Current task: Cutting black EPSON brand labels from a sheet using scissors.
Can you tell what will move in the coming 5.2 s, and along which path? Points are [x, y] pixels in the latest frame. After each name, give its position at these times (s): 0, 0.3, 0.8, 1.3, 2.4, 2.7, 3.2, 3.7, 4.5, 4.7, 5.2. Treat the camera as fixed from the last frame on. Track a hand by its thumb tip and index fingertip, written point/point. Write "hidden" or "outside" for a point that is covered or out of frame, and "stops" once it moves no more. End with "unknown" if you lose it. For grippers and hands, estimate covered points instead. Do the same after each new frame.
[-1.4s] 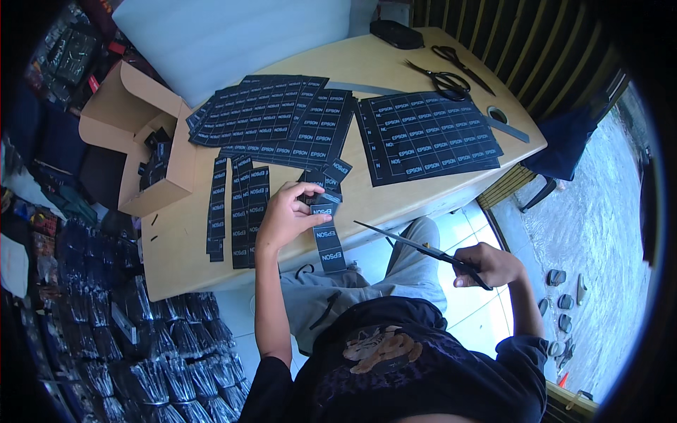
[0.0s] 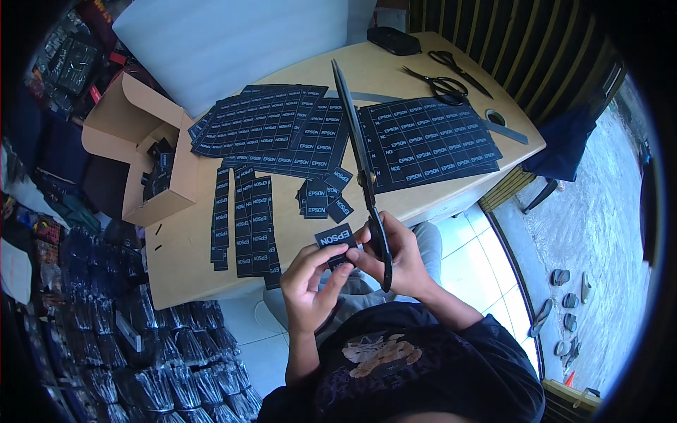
large black-handled scissors: [366, 182] [396, 205] [409, 272] [402, 279] [400, 280] [401, 280] [402, 281] [402, 280] [426, 259] [421, 238] [377, 199]
black EPSON label strip: [336, 245] [318, 265] [315, 277] [335, 289] [341, 290] [341, 290] [341, 292] [340, 294] [320, 233] [329, 246] [351, 261]
left hand: [348, 268]/[334, 243] [320, 262]/[304, 239] [319, 280]/[308, 243] [338, 297]/[340, 259] [346, 302]/[348, 258] [346, 302]/[347, 255] [346, 304]/[347, 256] [344, 302]/[347, 257] [322, 223]/[320, 190] [330, 239]/[319, 201] [356, 272]/[325, 230]
right hand: [350, 257]/[365, 239] [414, 280]/[399, 248] [450, 316]/[439, 283] [451, 313]/[436, 289] [448, 313]/[438, 290] [447, 310]/[441, 292] [445, 310]/[446, 293] [444, 311]/[446, 293] [454, 299]/[465, 283] [437, 292]/[449, 271] [361, 268]/[374, 250]

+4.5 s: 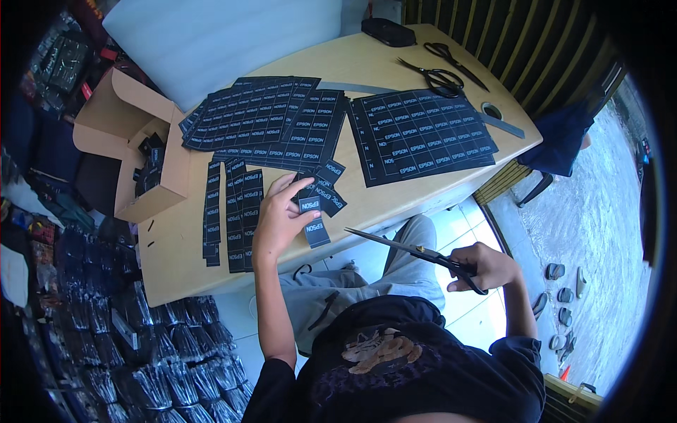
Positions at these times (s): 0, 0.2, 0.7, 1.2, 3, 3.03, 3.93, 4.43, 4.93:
large black-handled scissors: [421, 253] [415, 231] [371, 191] [376, 185] [398, 277] stops
black EPSON label strip: [313, 225] [322, 239] [343, 254] [343, 251] [336, 268] stops
left hand: [315, 216]/[312, 182] [322, 232]/[311, 194] [349, 266]/[317, 223] [351, 269]/[343, 241] [338, 292]/[340, 250] stops
right hand: [449, 294]/[460, 277] [432, 286]/[444, 265] [354, 262]/[367, 243] [352, 260]/[368, 241] [449, 317]/[432, 288] [449, 317]/[432, 288] [447, 312]/[439, 289] stops

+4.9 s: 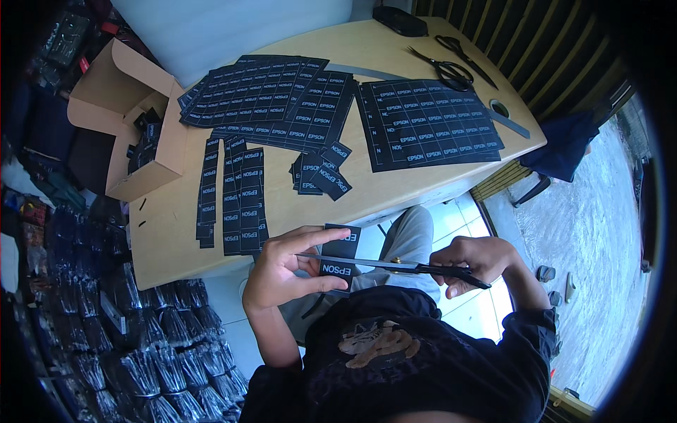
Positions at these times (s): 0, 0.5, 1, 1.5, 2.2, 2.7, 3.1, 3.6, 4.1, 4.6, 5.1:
large black-handled scissors: [402, 268] [400, 266] [417, 252] [426, 237] [341, 221] [340, 215] [343, 194] [349, 180] [338, 195] [404, 235] [413, 264]
black EPSON label strip: [338, 258] [336, 258] [318, 237] [311, 184] hidden hidden hidden hidden hidden hidden hidden
black EPSON label strip: [252, 206] [252, 206] [252, 206] [255, 202] [258, 199] [256, 197] [279, 215] [329, 228] [320, 236] [304, 237] [327, 265]
left hand: [341, 284]/[344, 231] [340, 282]/[342, 230] [324, 244]/[325, 214] [293, 185]/[268, 152] [258, 197]/[250, 186] [243, 191]/[241, 188] [263, 219]/[261, 209] [336, 268]/[328, 254] [327, 244]/[317, 220] [315, 240]/[289, 202] [332, 276]/[330, 227]
right hand: [447, 302]/[446, 284] [442, 300]/[444, 283] [451, 291]/[457, 272] [447, 287]/[453, 270] [352, 273]/[369, 264] [350, 270]/[366, 260] [342, 253]/[351, 248] [339, 235]/[346, 230] [349, 264]/[359, 249] [435, 303]/[425, 259] [460, 312]/[442, 275]

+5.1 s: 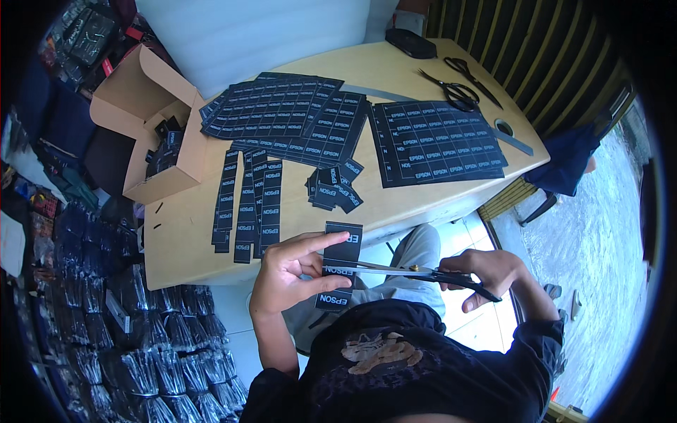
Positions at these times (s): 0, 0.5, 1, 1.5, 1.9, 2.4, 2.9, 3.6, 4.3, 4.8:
large black-handled scissors: [418, 274] [414, 279] [411, 277] [411, 278] [410, 279] [411, 279] [409, 276] [440, 256] [373, 213] [347, 214]
black EPSON label strip: [338, 266] [350, 275] [350, 281] [344, 300] [343, 305] [342, 308] [340, 308] [323, 226] [339, 249] [323, 258]
left hand: [342, 281]/[341, 235] [352, 290]/[360, 243] [355, 287]/[361, 242] [356, 288]/[361, 243] [356, 289]/[358, 237] [356, 290]/[359, 236] [354, 289]/[357, 234] [331, 210]/[327, 172] [344, 257]/[332, 217] [338, 268]/[299, 229]
right hand: [462, 319]/[446, 285] [461, 320]/[445, 293] [457, 320]/[443, 291] [458, 318]/[447, 294] [454, 315]/[449, 294] [452, 313]/[454, 296] [448, 309]/[455, 293] [460, 293]/[467, 284] [375, 273]/[379, 256] [345, 272]/[355, 255]

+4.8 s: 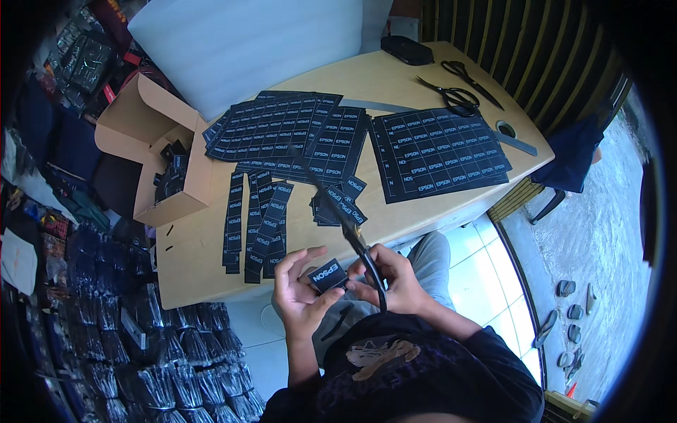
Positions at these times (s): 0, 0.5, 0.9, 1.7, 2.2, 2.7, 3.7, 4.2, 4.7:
large black-handled scissors: [351, 233] [351, 220] [390, 228] [414, 291] [411, 293] [412, 292] [411, 290] stops
black EPSON label strip: [329, 277] [340, 273] [343, 265] [341, 304] [343, 314] stops
left hand: [344, 287]/[305, 250] [339, 283]/[334, 264] [350, 277]/[341, 250] [347, 307]/[349, 266] [351, 313]/[355, 271] [351, 311]/[355, 271] [351, 308]/[353, 265] [350, 308]/[352, 264] [351, 307]/[351, 259]
right hand: [352, 290]/[361, 272] [359, 291]/[367, 272] [413, 294]/[402, 271] [457, 323]/[451, 303] [455, 326]/[448, 304] [453, 326]/[450, 305] [453, 320]/[453, 303] [450, 320]/[454, 303] [446, 315]/[452, 300]

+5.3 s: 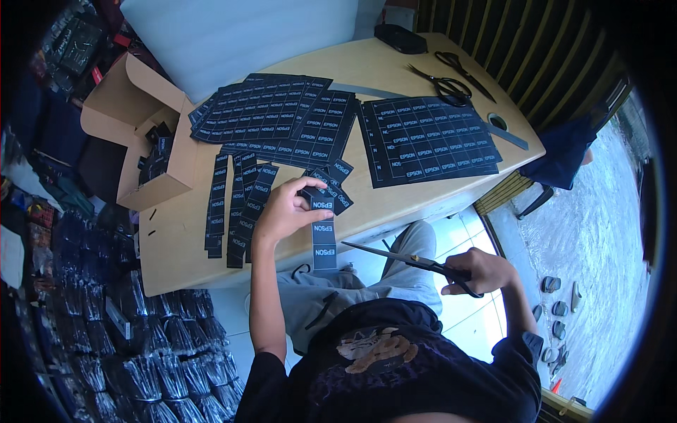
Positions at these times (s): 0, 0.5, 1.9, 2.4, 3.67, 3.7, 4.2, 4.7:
large black-handled scissors: [417, 261] [411, 237] [401, 211] [408, 269] [398, 272] stops
black EPSON label strip: [324, 239] [308, 229] [320, 253] [327, 264] [338, 277] stops
left hand: [327, 217]/[324, 189] [313, 214]/[299, 166] [331, 259]/[312, 218] [331, 275]/[324, 222] [347, 289]/[348, 233] stops
right hand: [444, 296]/[456, 282] [429, 281]/[443, 268] [435, 285]/[406, 254] [451, 313]/[436, 280] [447, 312]/[431, 284] [447, 312]/[432, 285] [446, 310]/[433, 285] [449, 312]/[437, 288]

